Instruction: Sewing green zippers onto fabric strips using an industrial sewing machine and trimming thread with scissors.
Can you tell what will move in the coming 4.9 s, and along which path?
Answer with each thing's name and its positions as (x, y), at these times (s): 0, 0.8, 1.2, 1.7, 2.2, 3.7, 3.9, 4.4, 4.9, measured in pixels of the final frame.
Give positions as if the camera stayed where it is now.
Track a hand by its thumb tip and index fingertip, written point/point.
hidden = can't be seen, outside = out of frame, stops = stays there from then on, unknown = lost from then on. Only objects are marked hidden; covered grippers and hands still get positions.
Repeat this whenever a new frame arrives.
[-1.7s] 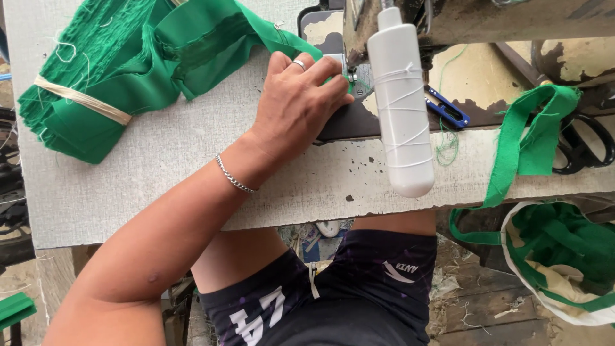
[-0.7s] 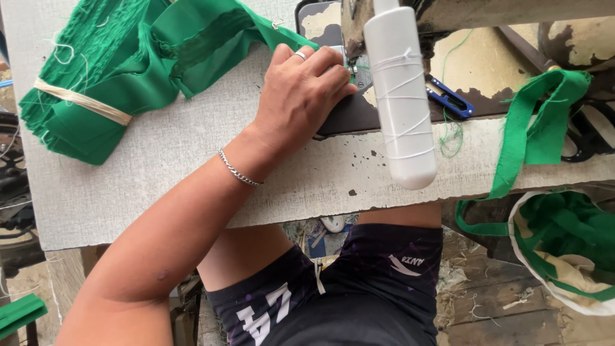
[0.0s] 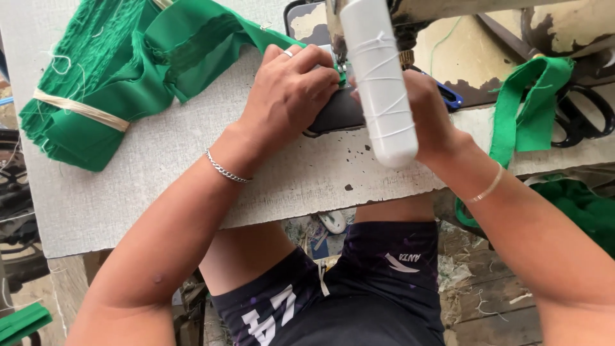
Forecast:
blue thread snips: (449, 96) (449, 96) (449, 96) (449, 96) hidden (342, 95) stops
green fabric strip: (261, 37) (262, 40) (267, 35) (273, 37) (274, 42) (275, 49) stops
left hand: (331, 70)/(330, 86) (329, 90)/(335, 91) (329, 93)/(335, 92) (335, 79)/(333, 91) stops
right hand: (354, 97)/(356, 88) (351, 94)/(345, 84) (346, 109)/(345, 84) (346, 83)/(353, 78) (459, 98)/(451, 94) (360, 99)/(364, 88) (365, 104)/(363, 88) (357, 96)/(369, 101) (361, 102)/(362, 85)

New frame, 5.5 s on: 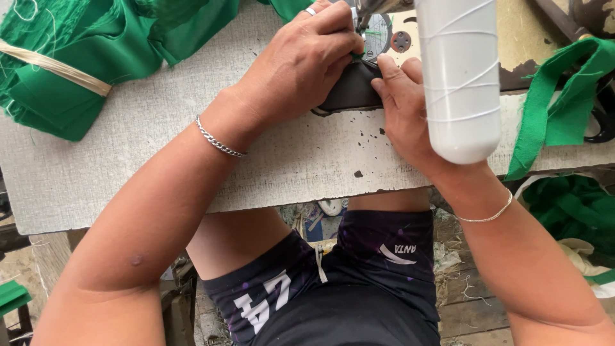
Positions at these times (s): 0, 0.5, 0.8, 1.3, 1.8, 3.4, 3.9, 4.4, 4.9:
left hand: (355, 45)/(354, 52) (357, 46)/(353, 52) (355, 44)/(358, 56) (357, 43)/(352, 51) (360, 45)/(358, 53) (342, 46)/(352, 54) (349, 49)/(357, 56) stops
right hand: (379, 80)/(382, 58) (377, 74)/(383, 60) (372, 73)/(378, 51) (379, 73)/(386, 58) (373, 75)/(387, 55) (383, 72)/(390, 45) (381, 73)/(385, 51) (378, 79)/(389, 54) (374, 73)/(384, 53)

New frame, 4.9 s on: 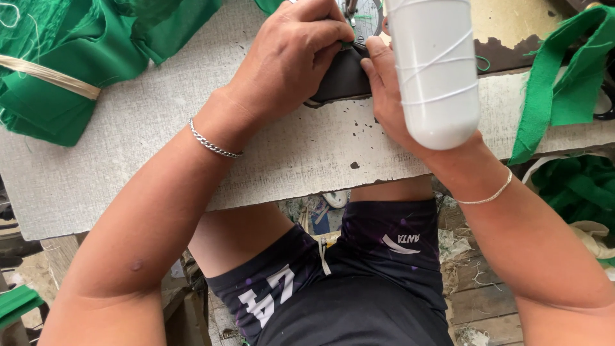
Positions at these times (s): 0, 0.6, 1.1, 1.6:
green fabric strip: (268, 5) (272, 1) outside outside
left hand: (337, 39)/(348, 40) (343, 35)/(350, 46) (319, 43)/(348, 53) (319, 50)/(350, 46)
right hand: (366, 63)/(374, 41) (378, 59)/(379, 46) (389, 47)/(401, 46) (381, 58)/(353, 37)

